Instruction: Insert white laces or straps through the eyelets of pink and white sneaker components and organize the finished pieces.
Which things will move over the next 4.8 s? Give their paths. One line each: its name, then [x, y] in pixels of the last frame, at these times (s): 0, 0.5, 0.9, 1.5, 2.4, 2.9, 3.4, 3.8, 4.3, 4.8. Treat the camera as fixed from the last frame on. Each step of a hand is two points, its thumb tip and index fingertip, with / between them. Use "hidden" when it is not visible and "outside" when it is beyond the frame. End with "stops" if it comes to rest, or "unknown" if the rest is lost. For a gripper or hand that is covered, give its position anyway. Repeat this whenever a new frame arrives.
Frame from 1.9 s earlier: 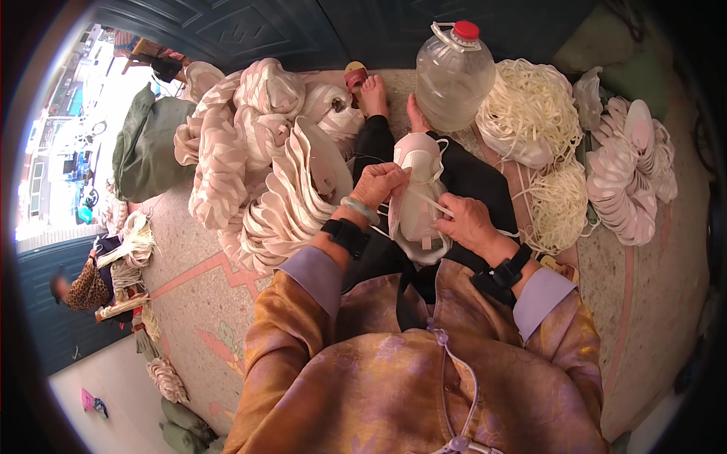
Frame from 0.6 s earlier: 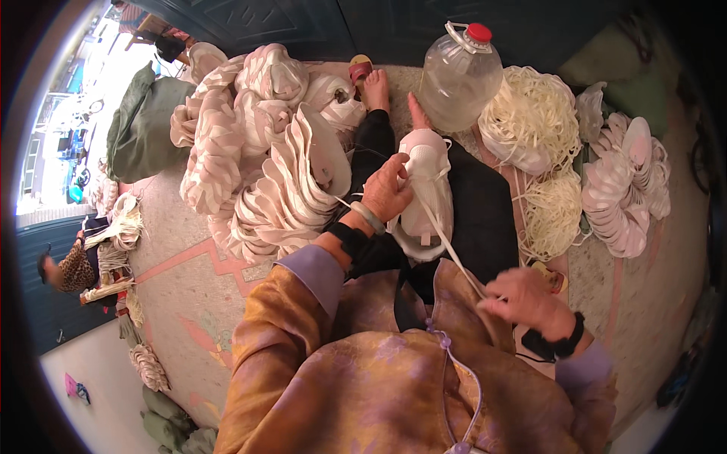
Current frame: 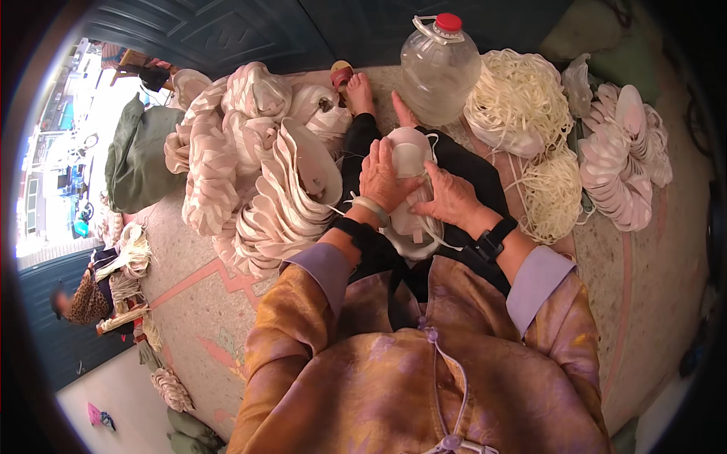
white shoelace: [433, 234] [422, 195] [416, 184] [417, 180] [351, 209] [355, 204] [358, 204] [371, 200] [361, 195] [386, 193]
left hand: [415, 181]/[386, 137] [414, 195]/[386, 142] [416, 191]/[385, 142] [413, 191]/[410, 189] [240, 283]/[236, 284] [196, 283]/[205, 278] [155, 316]/[165, 311] [181, 292]/[190, 291] [149, 313]/[153, 314] [248, 225]/[248, 221]
right hand: [416, 207]/[429, 163] [429, 205]/[430, 177] [431, 198]/[425, 171] [426, 194]/[424, 183] [419, 205]/[425, 173] [418, 179]/[411, 165] [438, 162]/[433, 159] [431, 177]/[450, 151] [418, 202]/[434, 163] [452, 243]/[441, 216]

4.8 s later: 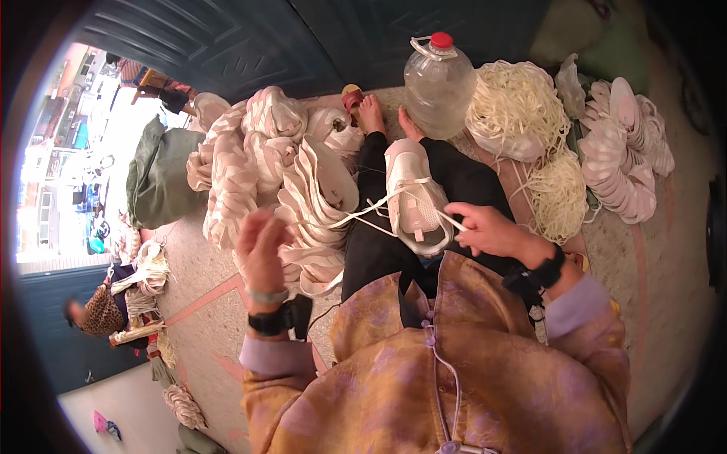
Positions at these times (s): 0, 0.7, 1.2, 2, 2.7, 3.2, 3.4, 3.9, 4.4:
white shoelace: [398, 192] [442, 187] [441, 191] [429, 190] [425, 191] [452, 232] [467, 246] [469, 244] [421, 204]
left hand: [275, 220]/[275, 217] [363, 192]/[359, 179] [406, 202]/[405, 185] [418, 207]/[415, 191] [426, 223]/[423, 203] [453, 252]/[462, 222] [456, 258]/[464, 246] [457, 249]/[452, 249] [451, 248]/[446, 252]

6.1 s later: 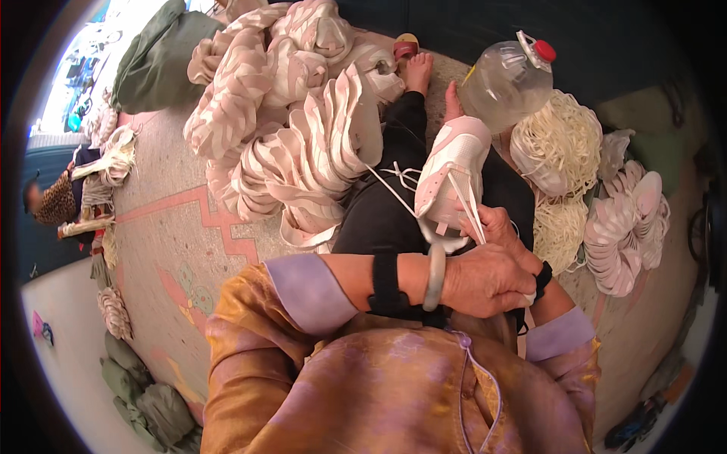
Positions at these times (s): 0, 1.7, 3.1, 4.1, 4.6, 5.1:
white shoelace: [467, 201] [460, 180] [464, 179] [459, 179] [464, 177] [464, 171]
left hand: [522, 302]/[515, 297] [338, 180]/[341, 193] [405, 177]/[409, 172] [222, 131]/[223, 147] [450, 203]/[450, 205] [453, 193]/[455, 195]
right hand: [461, 222]/[454, 207] [563, 245]/[564, 249] [511, 204]/[516, 208] [593, 269]/[590, 269] [479, 191]/[477, 200] [477, 177]/[475, 176]

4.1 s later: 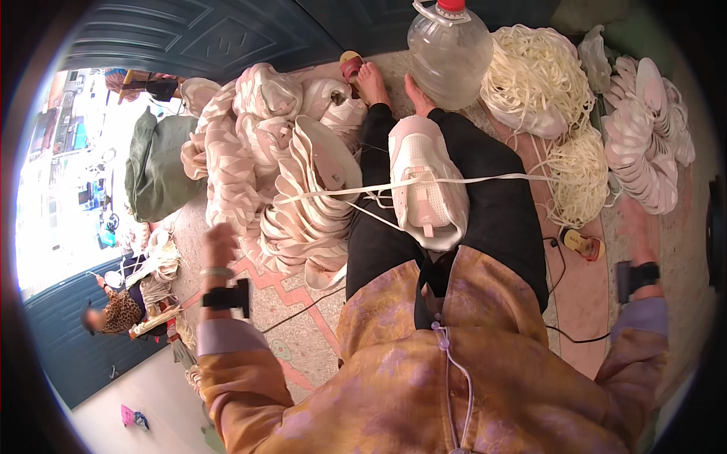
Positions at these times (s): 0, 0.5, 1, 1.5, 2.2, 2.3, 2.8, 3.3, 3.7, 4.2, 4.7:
white shoelace: [427, 180] [432, 176] [431, 169] [427, 168] [415, 169] [418, 169] stops
left hand: [227, 222]/[233, 233] [427, 207]/[430, 207] [428, 196]/[433, 196] [390, 176]/[394, 179] [384, 173]/[387, 175] [386, 174]/[390, 176] [377, 180]/[386, 176] [393, 187]/[400, 193] [408, 191]/[409, 200] [393, 176]/[395, 183] [404, 178]/[396, 181]
right hand: [625, 202]/[622, 203] [452, 182]/[455, 191] [448, 168]/[446, 168] [445, 168]/[444, 167] [428, 178]/[438, 174] [419, 198]/[426, 189] [413, 208]/[413, 199] [414, 205]/[421, 204] [421, 206]/[430, 203] [435, 196]/[445, 186] [439, 199]/[445, 181]

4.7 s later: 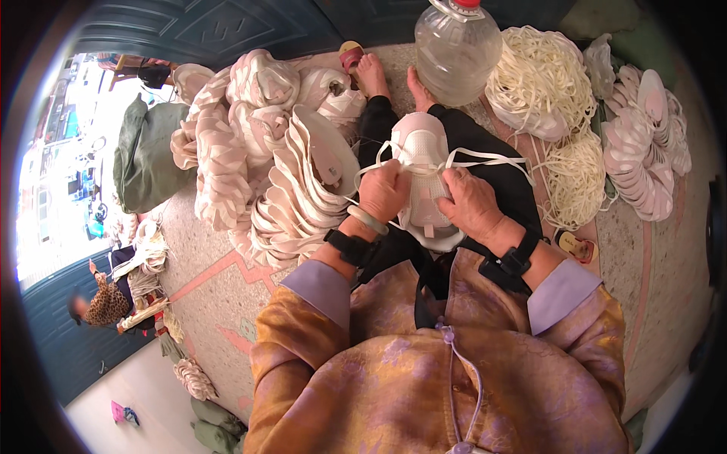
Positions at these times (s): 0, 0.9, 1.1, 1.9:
white shoelace: [425, 168] [423, 168] [425, 167] [477, 190]
left hand: [407, 175]/[399, 177] [406, 195]/[403, 178] [406, 195]/[407, 181] [407, 187]/[407, 167]
right hand: [442, 199]/[449, 180] [425, 190]/[428, 185] [417, 186]/[422, 183] [595, 283]/[600, 284]

